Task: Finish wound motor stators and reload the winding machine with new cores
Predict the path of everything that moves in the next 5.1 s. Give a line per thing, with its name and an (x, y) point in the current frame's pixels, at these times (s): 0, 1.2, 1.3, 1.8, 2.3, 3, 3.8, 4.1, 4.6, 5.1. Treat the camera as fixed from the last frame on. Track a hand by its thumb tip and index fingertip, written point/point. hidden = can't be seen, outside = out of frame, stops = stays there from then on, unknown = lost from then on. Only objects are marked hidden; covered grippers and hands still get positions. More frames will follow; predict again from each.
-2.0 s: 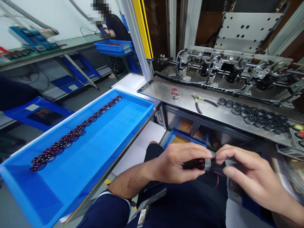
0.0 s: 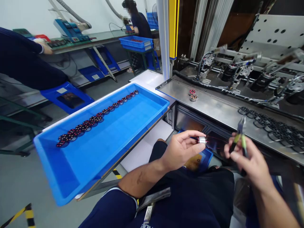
red-wound motor stator: (201, 141) (215, 150) (215, 150) (217, 156) (218, 158) (218, 160) (220, 160) (219, 159) (217, 156) (201, 154)
green and black wire cutters: (240, 136) (224, 174) (224, 176) (224, 178) (225, 178) (235, 177) (233, 183) (232, 182) (238, 175) (227, 105)
left hand: (207, 147)/(205, 137) (221, 160)/(218, 145) (221, 159)/(219, 147) (218, 162)/(222, 155) (219, 165)/(224, 159) (220, 173)/(225, 153) (215, 166)/(228, 159) (212, 165)/(225, 157) (214, 165)/(219, 151) (193, 159)/(200, 140)
right hand: (231, 148)/(231, 135) (218, 186)/(220, 166) (218, 186)/(220, 166) (219, 187)/(221, 168) (220, 186)/(223, 166) (230, 192)/(231, 169) (234, 213)/(227, 178) (232, 210)/(224, 176) (235, 201)/(231, 173) (226, 112)/(228, 103)

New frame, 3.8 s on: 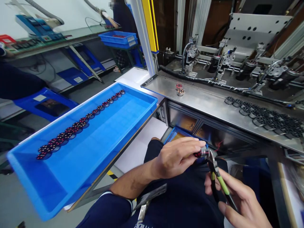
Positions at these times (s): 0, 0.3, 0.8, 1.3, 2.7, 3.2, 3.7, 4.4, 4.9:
red-wound motor stator: (201, 151) (200, 150) (199, 148) (184, 148) (87, 120) (88, 119) stops
copper-wound motor stator: (180, 92) (180, 92) (180, 92) (180, 92) (180, 92) (180, 92) (180, 92) (183, 125) (193, 151)
green and black wire cutters: (215, 172) (214, 171) (220, 164) (212, 96) (198, 91) (200, 94) (202, 98) stops
left hand: (198, 158)/(205, 150) (196, 157)/(203, 148) (198, 157)/(199, 143) (176, 153)/(185, 134) (93, 118)/(88, 116) (95, 112)/(88, 107) (177, 88)/(176, 86) (181, 130)/(173, 111) (198, 166)/(186, 140)
right hand: (218, 200)/(211, 168) (216, 197)/(209, 166) (219, 188)/(215, 163) (211, 103)/(213, 94) unknown

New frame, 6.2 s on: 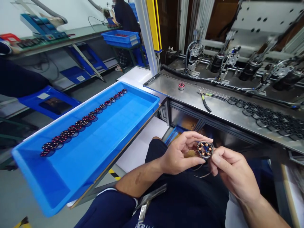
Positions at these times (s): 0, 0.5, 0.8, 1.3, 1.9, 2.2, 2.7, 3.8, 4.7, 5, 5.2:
copper-wound motor stator: (205, 150) (207, 148) (209, 157) (206, 153) (203, 156) (200, 151) (202, 155) (204, 157) (209, 158) (210, 153) (209, 153)
left hand: (206, 166)/(203, 140) (212, 165)/(213, 141) (211, 167)/(217, 147) (213, 167)/(212, 146) (209, 165)/(211, 148) (207, 163)/(205, 143) (208, 167)/(208, 147) (209, 173)/(210, 150) (219, 179)/(210, 151) (199, 154)/(210, 145) (203, 158)/(212, 146)
right hand: (213, 154)/(214, 167) (207, 162)/(208, 170) (214, 169)/(218, 164) (214, 161)/(216, 164) (214, 155)/(215, 154) (217, 155)/(214, 154) (213, 160)/(212, 163) (211, 169)/(218, 157) (219, 162)/(219, 165) (220, 157)/(220, 159) (220, 158)/(218, 160)

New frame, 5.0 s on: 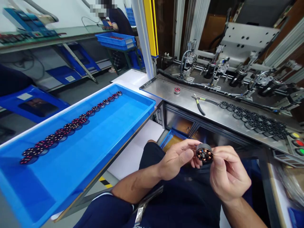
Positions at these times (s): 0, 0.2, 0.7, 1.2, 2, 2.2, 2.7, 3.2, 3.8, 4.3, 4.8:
copper-wound motor stator: (204, 153) (203, 153) (207, 158) (211, 156) (213, 163) (212, 159) (213, 164) (209, 161) (215, 160) (216, 171) (214, 173)
left hand: (194, 154)/(204, 146) (198, 158)/(206, 147) (192, 169)/(193, 154) (207, 176)/(201, 158) (212, 172)/(211, 160) (214, 177)/(207, 153) (210, 173)/(215, 156) (205, 170)/(213, 155) (211, 166)/(211, 158) (210, 157)/(216, 165) (208, 150)/(222, 172)
right hand: (213, 157)/(213, 158) (213, 158)/(211, 159) (216, 160)/(216, 163) (222, 161)/(221, 164) (222, 171)/(225, 168) (223, 167)/(223, 167) (217, 159)/(215, 166) (214, 158)/(211, 164) (228, 168)/(226, 168) (231, 168)/(229, 170) (233, 168)/(231, 172)

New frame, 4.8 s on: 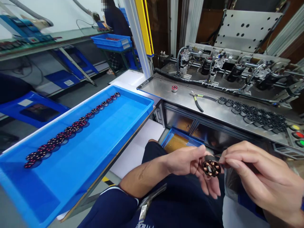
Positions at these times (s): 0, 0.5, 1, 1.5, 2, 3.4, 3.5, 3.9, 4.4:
copper-wound motor stator: (211, 167) (209, 149) (208, 147) (218, 152) (210, 152) (207, 159) (198, 153) (176, 136) (174, 138)
green and black wire cutters: (197, 99) (197, 99) (197, 99) (197, 99) (197, 99) (197, 99) (197, 99) (197, 99) (209, 100)
left hand: (204, 145)/(219, 166) (213, 163)/(203, 140) (205, 154)/(202, 144) (212, 162)/(205, 135) (217, 164)/(216, 144) (209, 170)/(217, 157) (201, 165)/(204, 148) (178, 140)/(179, 131) (177, 143)/(178, 133)
right hand: (229, 161)/(227, 165) (227, 148)/(227, 156) (216, 157)/(207, 165) (212, 158)/(222, 148) (214, 167)/(219, 161) (222, 151)/(222, 159) (223, 141)/(220, 146) (192, 103)/(199, 92) (206, 96)/(207, 99)

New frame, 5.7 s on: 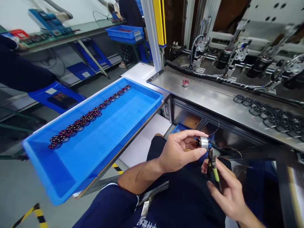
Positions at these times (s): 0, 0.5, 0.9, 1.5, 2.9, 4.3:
copper-wound motor stator: (202, 142) (202, 142) (203, 146) (203, 146) (206, 151) (189, 142)
green and black wire cutters: (214, 167) (216, 170) (214, 170) (216, 168) (226, 178) (221, 158)
left hand: (208, 153)/(207, 136) (207, 153)/(207, 136) (206, 152)/(208, 142) (205, 154)/(210, 140) (207, 160)/(213, 151) (189, 156)/(184, 129)
right hand: (209, 180)/(210, 158) (213, 181)/(211, 161) (213, 182)/(212, 160) (214, 179)/(213, 157) (227, 203)/(222, 171) (220, 176)/(217, 154)

